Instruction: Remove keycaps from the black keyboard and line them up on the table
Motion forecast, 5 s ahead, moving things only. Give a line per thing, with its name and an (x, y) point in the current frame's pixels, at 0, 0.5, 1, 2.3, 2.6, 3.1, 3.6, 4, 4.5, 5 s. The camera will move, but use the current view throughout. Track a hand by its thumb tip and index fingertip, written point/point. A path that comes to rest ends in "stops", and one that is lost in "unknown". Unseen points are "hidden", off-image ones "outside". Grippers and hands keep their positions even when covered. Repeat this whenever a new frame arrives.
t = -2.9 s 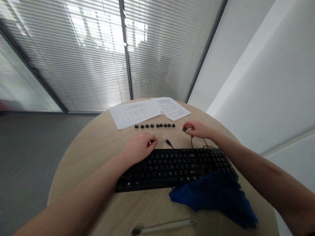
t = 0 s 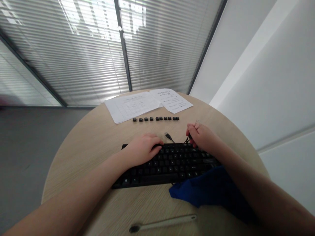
keycap puller: (190, 136) (190, 138) (195, 134) (200, 150) (197, 154) (195, 162) (199, 162) hidden hidden hidden
black keycap: hidden hidden hidden (176, 152) (173, 153) (171, 153) (171, 144) (179, 159) (188, 120) (180, 118)
left hand: (160, 147)/(163, 147) (160, 147)/(163, 147) (159, 148)/(163, 147) (174, 156)/(178, 148) (174, 157)/(174, 155) (172, 157)/(171, 153) (172, 148)/(174, 145) (180, 161)/(183, 163) (155, 135)/(156, 137) (151, 133)/(151, 136)
right hand: (186, 126)/(187, 136) (185, 131)/(188, 139) (189, 136)/(187, 138) (193, 152)/(188, 153) (191, 157)/(185, 158) (198, 165)/(185, 165) (192, 156)/(181, 151) (182, 161)/(177, 156) (190, 123)/(187, 121) (181, 121)/(178, 119)

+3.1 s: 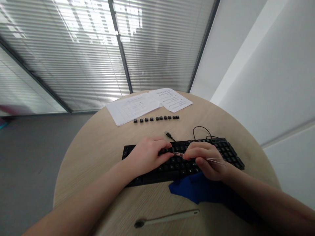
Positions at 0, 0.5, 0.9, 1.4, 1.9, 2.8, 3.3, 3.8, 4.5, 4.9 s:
keycap puller: (193, 159) (198, 158) hidden hidden hidden (200, 132) (196, 134) (194, 135) (201, 130) (197, 132)
black keycap: (171, 151) (171, 142) (179, 156) (189, 118) (180, 117) stops
left hand: (172, 155)/(171, 151) (171, 147)/(173, 143) (180, 159)/(183, 160) (155, 135)/(156, 136) (151, 133)/(152, 136) (153, 135)/(153, 138) (157, 140)/(158, 143) (159, 143)/(159, 144) stops
right hand: (196, 161)/(184, 162) (191, 153)/(179, 148) (182, 158)/(177, 153) (190, 121)/(187, 119) (182, 119)/(179, 117) (200, 123)/(197, 133) (194, 125)/(194, 134) (191, 128)/(192, 136) (195, 129)/(194, 133) (192, 132)/(192, 136)

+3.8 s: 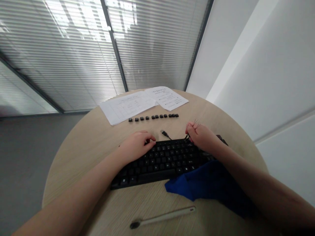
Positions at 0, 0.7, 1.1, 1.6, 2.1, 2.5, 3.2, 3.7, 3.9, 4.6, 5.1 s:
keycap puller: (190, 133) (197, 128) (193, 130) (191, 129) (191, 133) (195, 131) (206, 125) (191, 172) (190, 170) (186, 169) (185, 166)
black keycap: hidden hidden hidden hidden hidden hidden (189, 134) (168, 158) (166, 157) (163, 157) (160, 151)
left hand: (154, 142)/(155, 143) (154, 143)/(154, 145) (154, 143)/(154, 145) (154, 143)/(154, 145) (154, 143)/(154, 145) (155, 143)/(154, 145) (155, 143)/(154, 145) (169, 165)/(175, 158) (168, 163)/(171, 160) (164, 162)/(169, 159) (161, 156)/(165, 153)
right hand: (186, 126)/(187, 134) (190, 127)/(190, 131) (187, 130)/(188, 134) (187, 129)/(186, 133) (186, 133)/(186, 136) (188, 131)/(189, 135) (198, 123)/(197, 130) (187, 176)/(182, 177) (186, 176)/(180, 176) (184, 178)/(176, 176) (184, 175)/(175, 171)

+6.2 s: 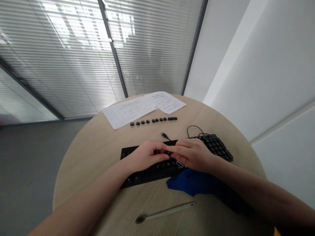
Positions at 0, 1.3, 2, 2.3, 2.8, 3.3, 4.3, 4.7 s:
keycap puller: (181, 162) hidden hidden hidden hidden (224, 126) (220, 131) (220, 131)
black keycap: (168, 153) (179, 117) stops
left hand: (169, 157)/(169, 157) (160, 152)/(162, 147) (149, 137)/(150, 137) (142, 132)/(143, 132) (131, 127)/(130, 123) (136, 125)/(137, 123) stops
right hand: (174, 155)/(167, 149) (180, 119)/(177, 119) (179, 120)/(176, 119) (178, 120)/(175, 117) (187, 116)/(186, 114) (214, 126)/(210, 125) (212, 130)/(209, 131) (211, 131)/(209, 131)

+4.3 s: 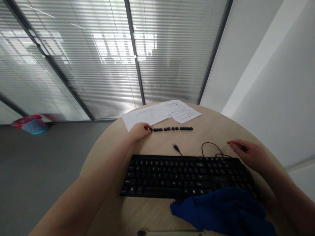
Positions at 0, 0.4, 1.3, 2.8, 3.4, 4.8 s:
keycap puller: (242, 147) (241, 147) (241, 149) (252, 149) (216, 144) (209, 149)
left hand: (150, 131)/(151, 129) (150, 132)/(152, 129) (151, 131)/(153, 128) (149, 120)/(150, 120) (149, 135)/(148, 137) (164, 149)/(163, 150)
right hand: (230, 145)/(227, 145) (230, 146)/(227, 146) (230, 147)/(227, 147) (257, 139)/(243, 141) (213, 134)/(212, 145) (204, 144)/(206, 151)

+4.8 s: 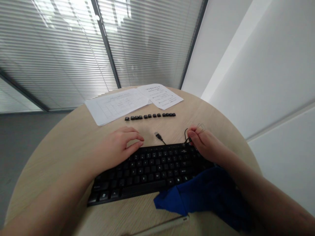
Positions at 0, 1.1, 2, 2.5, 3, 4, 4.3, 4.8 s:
keycap puller: (191, 136) (191, 137) (192, 136) (194, 138) (208, 125) (185, 165) (184, 170) (200, 175)
black keycap: hidden hidden hidden hidden (191, 134) (157, 158) (155, 158) (157, 152)
left hand: (142, 142)/(142, 143) (149, 155)/(151, 150) (148, 155)/(150, 149) (148, 155)/(150, 150) (148, 155)/(149, 150) (160, 163)/(162, 158) (159, 161)/(160, 156) (157, 157)/(165, 148)
right hand: (187, 132)/(189, 139) (186, 142)/(185, 144) (185, 142)/(185, 144) (186, 139)/(186, 142) (198, 126)/(198, 130) (176, 169)/(168, 175) (178, 173)/(169, 178) (184, 160)/(172, 158)

